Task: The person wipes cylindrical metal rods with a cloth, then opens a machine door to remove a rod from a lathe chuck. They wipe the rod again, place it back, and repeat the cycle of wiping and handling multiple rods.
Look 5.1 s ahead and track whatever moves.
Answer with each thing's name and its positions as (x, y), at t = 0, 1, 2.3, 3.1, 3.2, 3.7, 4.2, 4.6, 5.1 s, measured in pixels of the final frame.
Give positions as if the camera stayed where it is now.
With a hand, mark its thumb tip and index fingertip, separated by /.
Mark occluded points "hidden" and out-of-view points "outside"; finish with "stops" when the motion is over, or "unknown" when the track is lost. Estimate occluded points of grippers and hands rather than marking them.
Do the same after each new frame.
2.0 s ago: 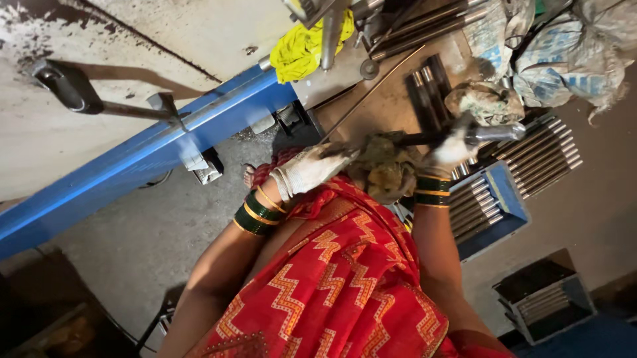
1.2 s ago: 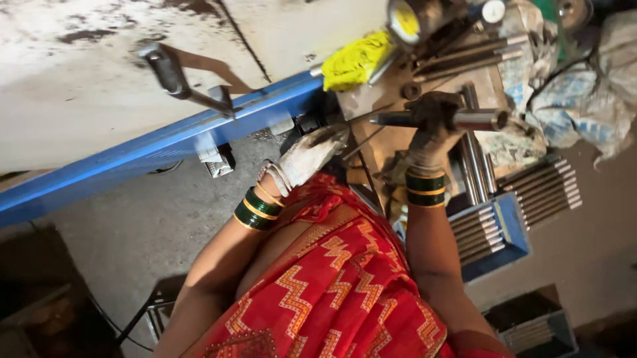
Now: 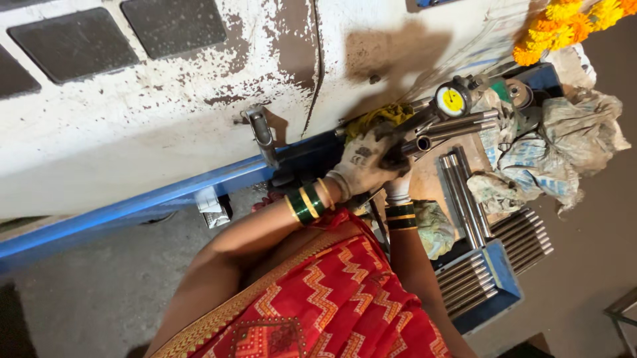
hollow steel rod: (408, 149) (418, 140) (416, 127) (403, 140) (408, 139) stops
dial bore gauge with white face: (442, 111) (442, 111) (442, 111) (442, 111) (442, 111) (446, 111) (443, 112) (495, 110) (577, 117)
left hand: (402, 174)/(399, 134) (403, 154)/(400, 134) (405, 138)/(403, 117) (397, 150)/(395, 130) (395, 152)/(392, 130) (379, 167)/(373, 137) (339, 182)/(337, 163) (340, 179)/(343, 156) (369, 142)/(388, 131)
right hand: (411, 146)/(403, 134) (374, 150)/(387, 136) (371, 146)/(386, 130) (397, 161)/(403, 147) (417, 155)/(426, 143) (441, 114)/(443, 109) (440, 106)/(445, 111) (493, 104)/(499, 99) (573, 122)/(584, 112)

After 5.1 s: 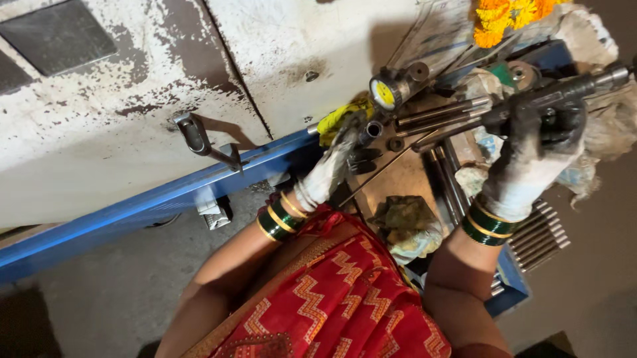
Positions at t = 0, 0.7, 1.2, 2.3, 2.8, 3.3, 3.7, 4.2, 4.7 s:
hollow steel rod: (370, 133) (373, 126) (366, 137) (361, 144) (363, 139) stops
dial bore gauge with white face: (532, 102) (467, 76) (451, 92) (437, 99) (425, 92) (430, 95) (418, 98) (419, 100) (421, 102)
left hand: (337, 140)/(356, 127) (360, 136)/(372, 114) (345, 134)/(363, 122) (335, 131)/(354, 123) (336, 131)/(354, 122) (337, 130)/(357, 124) (334, 129)/(348, 117) stops
right hand: (529, 107)/(542, 95) (446, 93)/(479, 65) (414, 90)/(412, 95) (395, 108)/(443, 85) (388, 108)/(414, 90) (389, 108)/(401, 100) (388, 113)/(390, 105) (385, 112)/(394, 103) (385, 114)/(387, 109)

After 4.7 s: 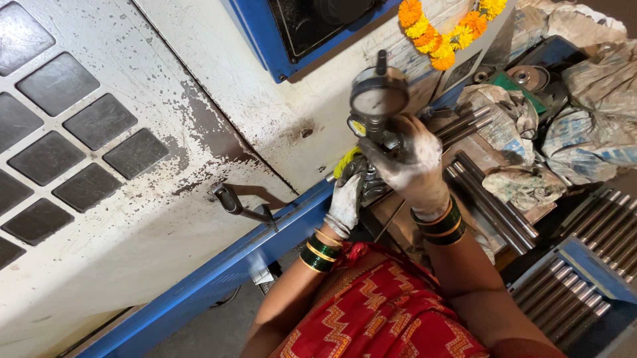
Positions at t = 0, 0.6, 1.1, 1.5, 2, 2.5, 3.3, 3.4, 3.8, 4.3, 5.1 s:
hollow steel rod: (370, 173) (370, 175) (366, 176) (370, 172) (356, 178) (344, 193) (344, 194) (347, 194) (368, 221) (357, 284) (357, 270)
dial bore gauge with white face: (376, 126) (374, 129) (376, 131) (428, 98) (472, 102) (432, 126) (422, 142) stops
left hand: (351, 172)/(361, 160) (351, 172)/(364, 161) (349, 172)/(359, 161) (351, 172)/(363, 159) (353, 183)/(352, 165) (368, 189)/(356, 169) (371, 187)/(359, 168) (373, 188)/(365, 171) (382, 227)/(379, 209) (348, 340)/(355, 320) (333, 317)/(330, 292)
right hand: (362, 144)/(359, 139) (364, 144)/(358, 138) (360, 143)/(385, 123) (403, 127)/(417, 105) (465, 108)/(467, 104) (424, 123)/(428, 121) (426, 148)/(430, 140) (418, 164)/(421, 155) (374, 235)/(380, 208) (342, 286)/(340, 257) (375, 293)/(383, 268)

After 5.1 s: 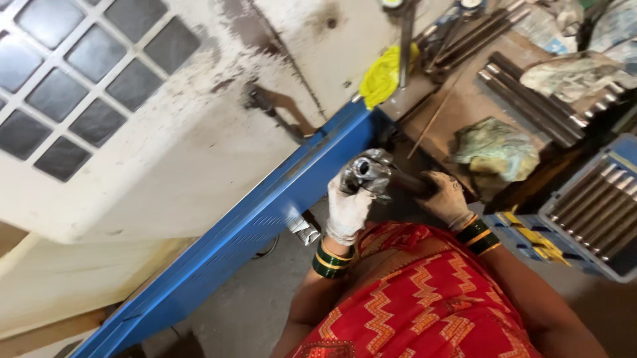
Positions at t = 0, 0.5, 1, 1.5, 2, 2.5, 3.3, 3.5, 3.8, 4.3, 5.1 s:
hollow steel rod: (396, 179) (498, 177) (619, 190) (592, 197) (577, 201) (567, 199) (585, 182) (582, 190) stops
left hand: (384, 179)/(378, 156) (524, 150)/(522, 124) (608, 170)/(617, 146) (590, 165)/(590, 148) (582, 173)/(572, 162) (575, 182)/(566, 171) (556, 189)/(549, 176) (538, 189)/(540, 168) (472, 193)/(478, 169) (458, 194)/(467, 176) (536, 172)/(536, 162)
right hand: (416, 199)/(423, 174) (523, 212)/(529, 204) (605, 219)/(602, 227) (598, 203)/(597, 217) (567, 208)/(570, 218) (562, 202)/(561, 203) (566, 186)/(562, 184) (541, 198)/(543, 207) (511, 216)/(518, 218) (532, 238)/(539, 239) (602, 168)/(620, 167)

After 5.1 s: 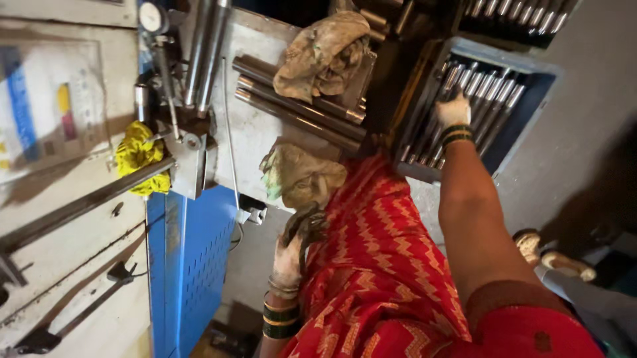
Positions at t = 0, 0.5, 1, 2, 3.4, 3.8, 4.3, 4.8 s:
hollow steel rod: (441, 109) (442, 109) (441, 110) (288, 305) outside outside outside (480, 130)
left hand: (312, 235)/(315, 212) (313, 212)/(321, 202) (327, 241)/(327, 220) (243, 341)/(239, 324) outside (229, 354)/(227, 336) (256, 324)/(261, 301) (325, 252)/(332, 231)
right hand: (434, 96)/(457, 76) (432, 81)/(465, 60) (435, 92)/(448, 85) (275, 320)/(277, 320) outside outside outside (502, 91)/(523, 87)

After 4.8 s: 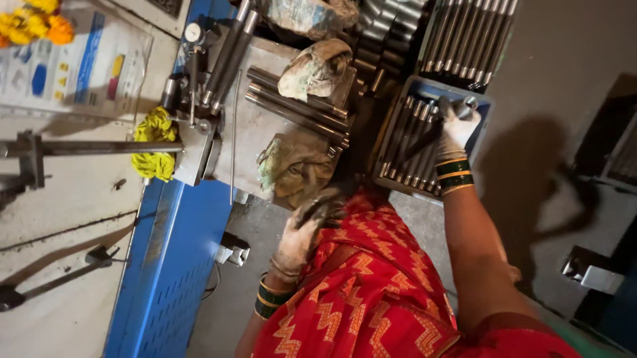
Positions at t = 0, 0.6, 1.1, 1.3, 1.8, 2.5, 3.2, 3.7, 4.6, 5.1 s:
hollow steel rod: (436, 134) (414, 136) (412, 139) (406, 137) stops
dirty greenish rag: (296, 169) (296, 169) (296, 169) (296, 169) (296, 169) (289, 170) (241, 258) (187, 180) (275, 161) (263, 172)
left hand: (313, 222)/(320, 203) (321, 192)/(329, 185) (319, 209)/(323, 192) (316, 218)/(318, 194) (296, 208)/(300, 191) (180, 305)/(186, 279) (156, 342)/(162, 320) outside/(152, 343) (172, 330)/(177, 310) (169, 335)/(178, 311)
right hand: (444, 94)/(458, 93) (411, 101)/(421, 106) (405, 105)/(410, 107) (401, 112)/(404, 112) (378, 97)/(406, 91) (294, 178)/(282, 164) (244, 245)/(239, 234) (186, 190)/(185, 173) (283, 200)/(281, 175) (261, 218)/(260, 201)

